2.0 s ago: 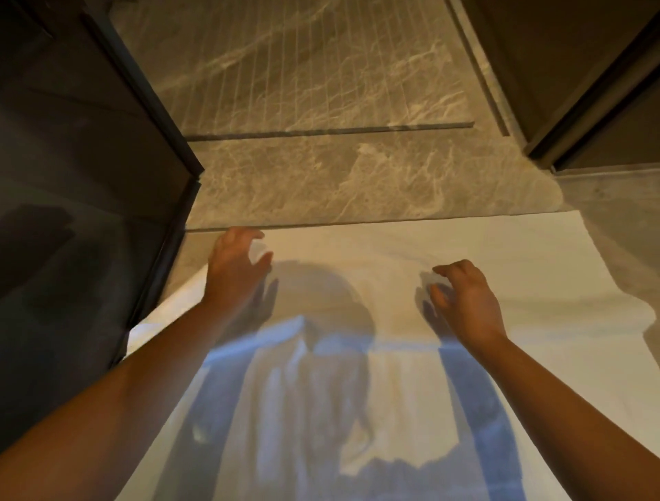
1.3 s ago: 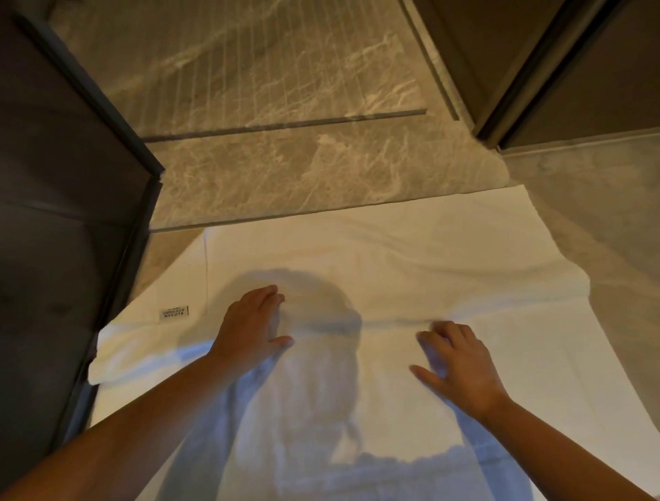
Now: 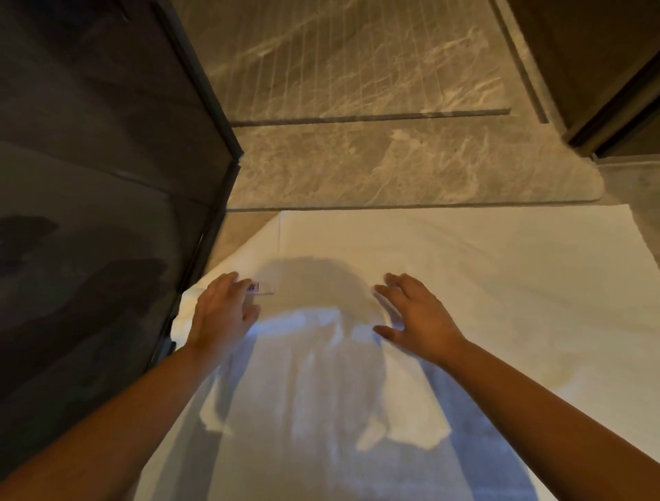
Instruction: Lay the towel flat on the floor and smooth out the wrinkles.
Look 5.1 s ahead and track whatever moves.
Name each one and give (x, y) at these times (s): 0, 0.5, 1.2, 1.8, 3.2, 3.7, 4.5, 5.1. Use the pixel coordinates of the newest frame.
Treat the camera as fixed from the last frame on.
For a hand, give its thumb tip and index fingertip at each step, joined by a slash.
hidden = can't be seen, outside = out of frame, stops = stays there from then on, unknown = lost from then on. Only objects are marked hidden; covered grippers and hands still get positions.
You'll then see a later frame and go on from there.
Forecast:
white towel: (423, 356) (417, 348) (411, 342) (413, 358) (449, 387) (437, 371) (409, 359) (418, 351)
left hand: (254, 309)/(244, 290) (245, 292)/(237, 281) (225, 236)/(218, 222) (246, 344)/(234, 310) (299, 373)/(294, 330) (304, 372)/(300, 316) (273, 360)/(264, 311) (307, 366)/(290, 297)
right hand: (372, 325)/(375, 280) (355, 327)/(358, 287) (356, 327)/(358, 286) (338, 357)/(336, 294) (415, 391)/(414, 323) (412, 382)/(416, 315) (382, 367)/(386, 304) (461, 367)/(479, 308)

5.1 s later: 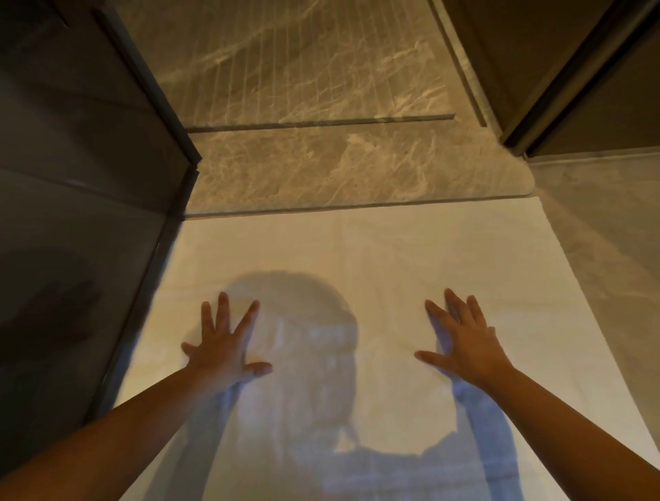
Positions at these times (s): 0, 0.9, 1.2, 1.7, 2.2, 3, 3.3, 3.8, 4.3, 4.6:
white towel: (376, 341) (377, 340) (372, 338) (358, 322) (344, 310) (354, 310) (365, 318) (377, 321) (375, 318) (371, 317)
left hand: (272, 365)/(252, 298) (264, 363)/(248, 295) (259, 347)/(237, 290) (251, 305)/(233, 269) (242, 307)/(233, 270) (244, 307)/(235, 269) (242, 310)/(235, 278) (322, 258)/(314, 228) (352, 284)/(342, 254) (353, 284)/(342, 257)
right hand: (416, 353)/(431, 297) (409, 350)/(425, 295) (402, 338)/(417, 294) (306, 308)/(312, 270) (252, 282)/(249, 248) (323, 264)/(333, 236) (370, 279)/(383, 255) (390, 281)/(398, 259) (369, 262)/(369, 231) (421, 243)/(431, 217)

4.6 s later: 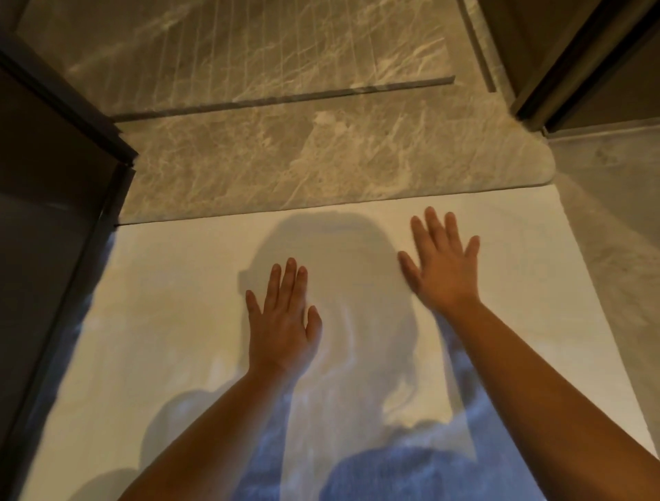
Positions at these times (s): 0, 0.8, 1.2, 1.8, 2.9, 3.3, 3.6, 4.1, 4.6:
white towel: (335, 346) (327, 345) (329, 347) (327, 355) (307, 387) (304, 384) (326, 378) (331, 380) (339, 357)
left hand: (312, 308)/(302, 271) (312, 309)/(302, 273) (313, 308)/(302, 272) (310, 311)/(299, 275) (438, 492)/(436, 431) outside/(444, 462) (344, 458)/(346, 405) (174, 434)/(151, 394) (210, 326)/(178, 287)
right hand: (401, 252)/(415, 218) (490, 230)/(506, 203) (420, 287)/(428, 250) (424, 359)/(432, 316) outside/(510, 446) outside/(557, 476) (397, 446)/(412, 390) (262, 421)/(279, 377) (289, 341)/(297, 288)

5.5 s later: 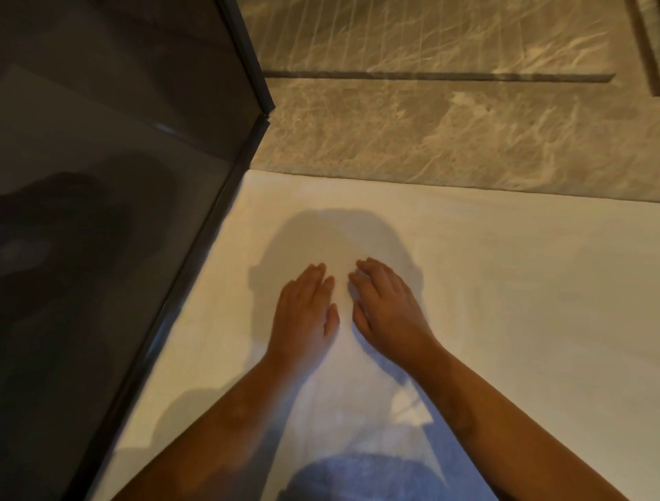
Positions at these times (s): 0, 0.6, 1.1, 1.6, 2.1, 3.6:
white towel: (438, 336) (413, 348) (427, 371) (435, 384) (435, 373) (448, 358)
left hand: (329, 307)/(328, 282) (213, 368)/(196, 335) (331, 454)/(318, 396) (224, 434)/(197, 390) (291, 366)/(273, 325) (406, 386)/(402, 350)
right hand: (363, 308)/(359, 282) (345, 305)/(343, 285) (325, 398)/(331, 364) (339, 399)/(347, 375) (373, 355)/(379, 315) (456, 380)/(465, 351)

